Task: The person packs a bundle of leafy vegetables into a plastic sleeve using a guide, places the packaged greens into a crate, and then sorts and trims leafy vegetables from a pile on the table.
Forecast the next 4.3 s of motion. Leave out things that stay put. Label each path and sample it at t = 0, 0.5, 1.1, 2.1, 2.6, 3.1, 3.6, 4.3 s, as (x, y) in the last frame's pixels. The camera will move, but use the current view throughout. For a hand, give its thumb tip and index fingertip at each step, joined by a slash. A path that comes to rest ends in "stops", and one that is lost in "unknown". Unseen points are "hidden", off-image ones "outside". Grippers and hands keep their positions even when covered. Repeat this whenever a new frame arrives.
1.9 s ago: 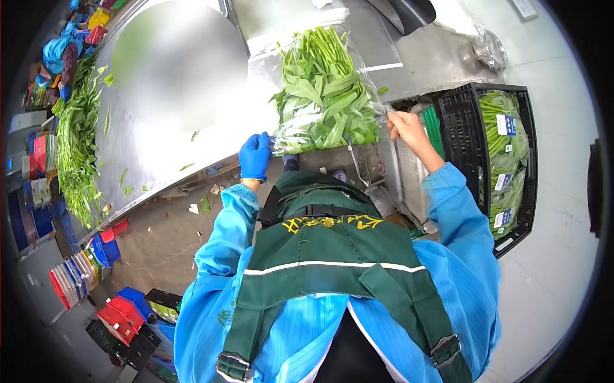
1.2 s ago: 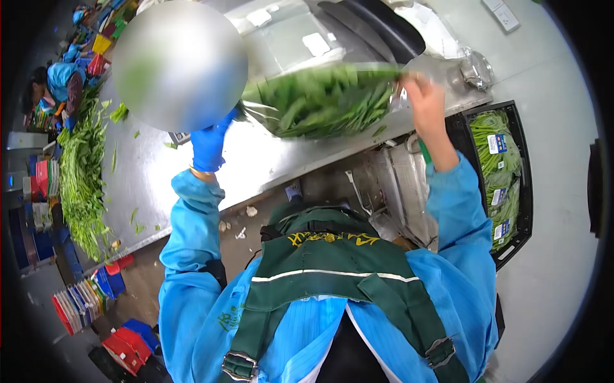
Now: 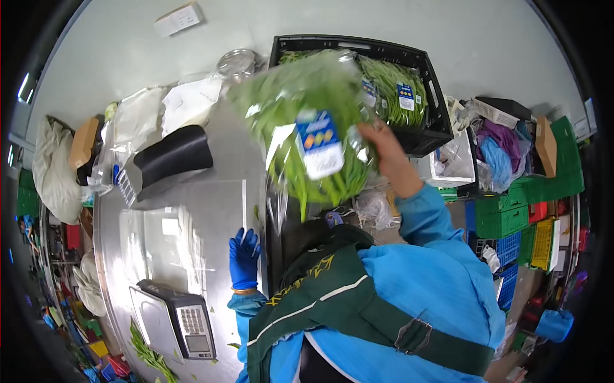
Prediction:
clear plastic sleeve of leafy greens: (307, 129) (359, 89) (317, 86) hidden hidden hidden hidden hidden
left hand: (231, 240)/(243, 228) (278, 209)/(281, 204) (288, 281)/(286, 277) outside outside outside outside outside
right hand: (360, 126)/(353, 114) (386, 86)/(391, 80) (304, 73)/(304, 60) outside outside outside outside outside

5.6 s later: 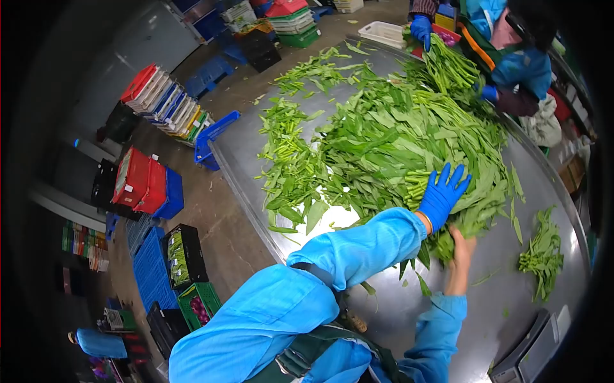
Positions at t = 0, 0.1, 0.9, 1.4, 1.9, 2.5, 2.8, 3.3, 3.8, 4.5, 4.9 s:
bunch of water spinach: (472, 215) (487, 225) (553, 269) (389, 266) (310, 288) (315, 294) (299, 295) (277, 254) (294, 268) (307, 262) (303, 264)
small knife with wooden handle: (351, 319) (351, 319) (351, 319) (351, 319) (351, 319) (355, 313) (358, 310) (362, 304) (331, 268) (345, 259) (339, 257)
left hand: (451, 200)/(468, 174) (450, 196)/(468, 174) (448, 207)/(467, 175) (320, 321)/(352, 295) (300, 271)/(310, 254) (313, 276)/(322, 263) (296, 276)/(301, 263) (282, 249)/(281, 227) (313, 258)/(320, 238) (324, 252)/(329, 237) (319, 255)/(327, 241)
right hand: (454, 229)/(462, 219) (471, 242)/(477, 232) (522, 311)/(529, 294) (340, 312)/(340, 277) (306, 277)/(312, 256) (319, 262)/(325, 262) (331, 283)/(337, 272) (357, 318)/(360, 311) (334, 274)/(324, 273) (350, 256)/(346, 260) (344, 256)/(341, 259)

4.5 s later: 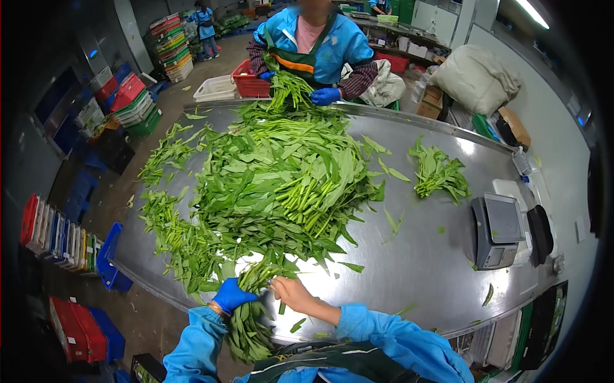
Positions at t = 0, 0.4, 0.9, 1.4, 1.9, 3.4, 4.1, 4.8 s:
bunch of water spinach: (249, 314) (247, 317) (247, 318) (245, 320) (243, 328) (239, 347) (218, 327) (269, 321)
small knife with wooden handle: (272, 288) (266, 290) (263, 293) (262, 295) (253, 293) (260, 300) (288, 310) (298, 309)
left hand: (254, 296)/(250, 282) (252, 299)/(250, 286) (251, 302)/(250, 288) (248, 304)/(247, 289) (244, 308)/(240, 294) (238, 331)/(244, 307) (217, 311)/(203, 296) (192, 290)/(198, 280)
right hand: (273, 283)/(274, 289) (269, 286)/(270, 291) (267, 288)/(267, 292) (266, 292)/(268, 295) (256, 290)/(259, 296) (265, 295)/(265, 300) (288, 308)/(290, 309) (271, 315)/(261, 312)

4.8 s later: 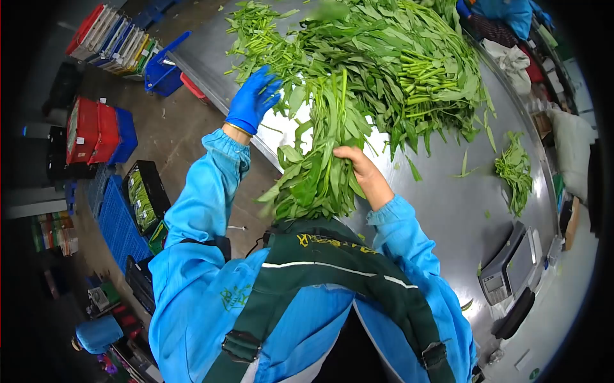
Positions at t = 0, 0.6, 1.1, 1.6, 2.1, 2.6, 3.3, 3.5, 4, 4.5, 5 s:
bunch of water spinach: (324, 158) (317, 159) (308, 143) (310, 127) (323, 126) (311, 108) (317, 119) (315, 117) (329, 133) (310, 123) (335, 127)
small knife with wooden handle: (355, 167) (363, 172) (346, 174) (351, 209) stops
left hand: (264, 82)/(274, 78) (307, 156)/(318, 158) (305, 160)/(307, 151) (294, 156)/(293, 136) (297, 157)/(301, 135) (296, 147)/(294, 125) (294, 154)/(294, 130) (291, 154)/(291, 130) (289, 148)/(305, 128) (287, 107)/(304, 104) (296, 113)/(308, 110)
right hand: (334, 151)/(321, 144) (322, 164)/(324, 156) (354, 187)/(357, 176) (364, 127)/(366, 118) (373, 98)/(374, 89) (368, 112)/(370, 110) (411, 112)/(404, 100) (410, 106)/(409, 99) (378, 104)/(375, 101) (357, 122)/(376, 99) (397, 118)/(407, 105)

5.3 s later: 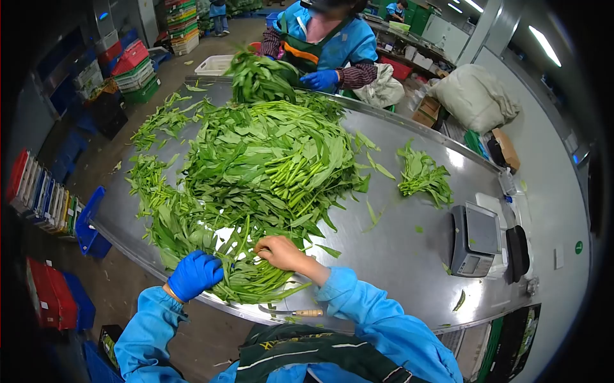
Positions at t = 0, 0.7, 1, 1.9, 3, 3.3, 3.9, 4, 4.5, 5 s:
bunch of water spinach: (240, 274) (241, 275) (234, 274) (236, 277) (239, 280) (237, 281) (236, 292) (235, 294) (238, 294) (241, 293)
left hand: (211, 273)/(220, 269) (212, 275)/(220, 271) (206, 278)/(213, 274) (210, 284)/(216, 278) (212, 285)/(219, 279) (211, 289)/(219, 282) (214, 304)/(220, 294) (214, 307)/(220, 296) (215, 308)/(220, 298) (218, 306)/(225, 297)
right hand: (259, 256)/(258, 250) (287, 236)/(288, 235) (299, 237)/(300, 236) (285, 258)/(286, 251) (288, 262)/(286, 256) (291, 260)/(288, 254) (291, 270)/(290, 264) (290, 273)/(289, 267) (290, 276)/(291, 274) (291, 278)/(289, 274)

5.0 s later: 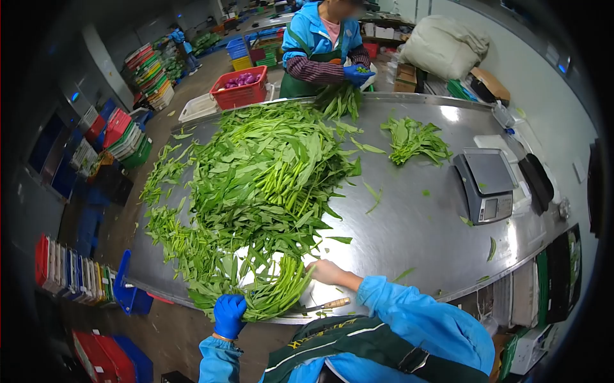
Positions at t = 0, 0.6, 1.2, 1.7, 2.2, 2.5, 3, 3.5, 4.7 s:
bunch of water spinach: (261, 297) (265, 291) (267, 292) (267, 291) (268, 291) (268, 293) (269, 294) (269, 300) (280, 300)
left hand: (244, 314)/(246, 303) (251, 311)/(251, 296) (250, 312)/(252, 296) (255, 313)/(252, 296) (253, 313)/(253, 297) (251, 315)/(253, 300) (254, 316)/(252, 302) (256, 322)/(254, 308) (268, 324)/(266, 309)
right hand: (308, 274)/(307, 271) (312, 275)/(310, 273) (312, 278)/(309, 274) (313, 279)/(311, 276) (318, 272)/(315, 270) (322, 239)/(319, 229) (506, 309)/(517, 276) unknown

